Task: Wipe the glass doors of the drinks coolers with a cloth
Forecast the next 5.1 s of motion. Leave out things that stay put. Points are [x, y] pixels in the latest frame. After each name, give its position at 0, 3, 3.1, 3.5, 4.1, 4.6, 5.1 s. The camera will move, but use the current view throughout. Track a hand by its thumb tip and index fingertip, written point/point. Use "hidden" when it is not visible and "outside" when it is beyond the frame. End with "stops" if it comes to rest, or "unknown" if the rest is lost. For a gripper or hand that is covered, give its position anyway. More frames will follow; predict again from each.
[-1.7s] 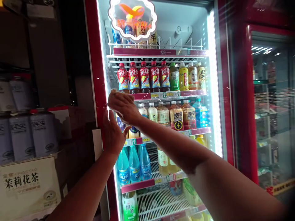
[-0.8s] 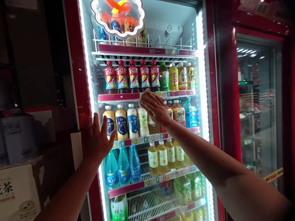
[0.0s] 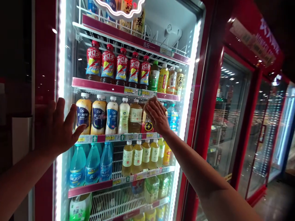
brown cleaning cloth: [153, 107] [177, 110] [174, 114] [169, 114] [162, 108] [144, 112] [132, 109]
right hand: [150, 114]/[148, 104] [172, 117]/[172, 111] [169, 120]/[168, 113] [164, 120]/[161, 113] [155, 116]/[153, 108] [141, 118]/[136, 110] [129, 118]/[121, 111]

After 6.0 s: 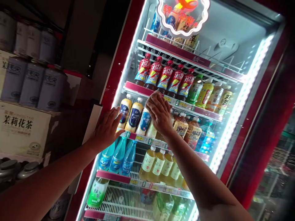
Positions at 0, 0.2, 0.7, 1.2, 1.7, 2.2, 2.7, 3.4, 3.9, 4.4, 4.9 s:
brown cleaning cloth: [156, 102] [142, 111] [141, 97] [129, 96] [121, 102] [127, 102] [128, 111] [149, 113] [156, 126] [165, 132] [183, 130]
left hand: [125, 129]/[125, 112] [123, 129]/[124, 112] [124, 129]/[125, 114] [125, 129]/[123, 117] [121, 128]/[122, 118] [114, 125]/[116, 109] [118, 126]/[115, 108] [118, 128]/[125, 115] [118, 128]/[126, 116] [119, 129]/[127, 116] [118, 129]/[128, 117]
right hand: [149, 113]/[145, 105] [139, 118]/[132, 111] [135, 107]/[129, 98] [125, 105]/[118, 98] [119, 111]/[110, 106] [123, 114]/[113, 106] [127, 120]/[117, 113] [146, 125]/[138, 117] [154, 134]/[147, 126] [163, 140]/[158, 133] [178, 139]/[175, 131]

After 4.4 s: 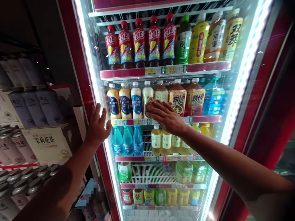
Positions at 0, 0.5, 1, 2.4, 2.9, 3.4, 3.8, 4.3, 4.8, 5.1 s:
brown cleaning cloth: [154, 109] [174, 99] [193, 92] [233, 101] [244, 95] [244, 104] [238, 107] [211, 112] [200, 112] [186, 115]
right hand: [156, 117]/[145, 112] [172, 110]/[163, 104] [186, 105]/[183, 96] [223, 109]/[226, 97] [232, 107]/[236, 95] [231, 113]/[234, 102] [226, 116]/[227, 106] [207, 120]/[203, 114] [194, 121]/[191, 113] [183, 124]/[179, 115]

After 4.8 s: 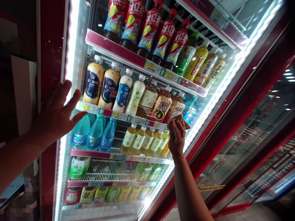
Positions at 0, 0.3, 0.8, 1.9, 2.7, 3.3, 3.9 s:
brown cleaning cloth: [178, 123] [168, 122] [156, 116] [135, 113] [109, 104] [98, 90] [81, 99]
left hand: [89, 113]/[83, 89] [86, 112]/[81, 91] [83, 118]/[80, 97] [82, 121]/[77, 101] [82, 124]/[75, 102] [81, 125]/[77, 107] [78, 133]/[54, 108]
right hand: [171, 129]/[171, 122] [161, 129]/[162, 121] [148, 124]/[147, 115] [131, 122]/[124, 112] [103, 114]/[91, 100] [88, 105]/[78, 92] [74, 110]/[58, 98]

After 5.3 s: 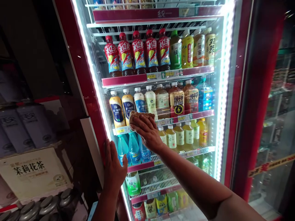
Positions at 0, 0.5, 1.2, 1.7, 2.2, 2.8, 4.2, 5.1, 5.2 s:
brown cleaning cloth: [141, 121] [159, 123] [175, 116] [186, 115] [190, 120] [213, 107] [229, 117] [218, 118] [219, 113]
left hand: [125, 154]/[112, 141] [127, 151]/[113, 140] [126, 152]/[114, 140] [127, 151]/[115, 140] [127, 152]/[114, 140] [128, 151]/[114, 139] [131, 149]/[113, 140] [132, 151]/[116, 145] [133, 152]/[117, 146]
right hand: [139, 132]/[130, 127] [157, 131]/[150, 126] [170, 128]/[165, 120] [181, 125]/[179, 118] [187, 128]/[183, 122] [207, 116]/[207, 109] [222, 124]/[225, 114] [212, 126]/[212, 121] [212, 123]/[213, 117]

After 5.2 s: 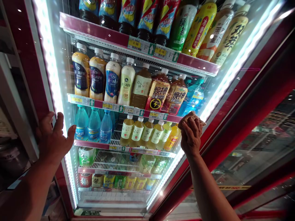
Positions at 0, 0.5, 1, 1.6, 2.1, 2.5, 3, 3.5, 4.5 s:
brown cleaning cloth: [192, 123] [186, 122] [177, 125] [163, 125] [155, 120] [152, 117] [142, 114] [131, 114] [110, 115]
left hand: [77, 126]/[61, 113] [81, 131]/[66, 118] [81, 132]/[69, 119] [99, 131]/[97, 117] [111, 133]/[108, 120] [110, 133]/[109, 119] [110, 133]/[110, 120] [107, 134]/[108, 120] [92, 138]/[90, 122]
right hand: [181, 131]/[182, 124] [176, 132]/[176, 125] [166, 134]/[164, 127] [153, 133]/[150, 127] [145, 129]/[140, 123] [143, 126]/[139, 119] [135, 125]/[129, 117] [125, 124]/[118, 115] [104, 124]/[93, 116]

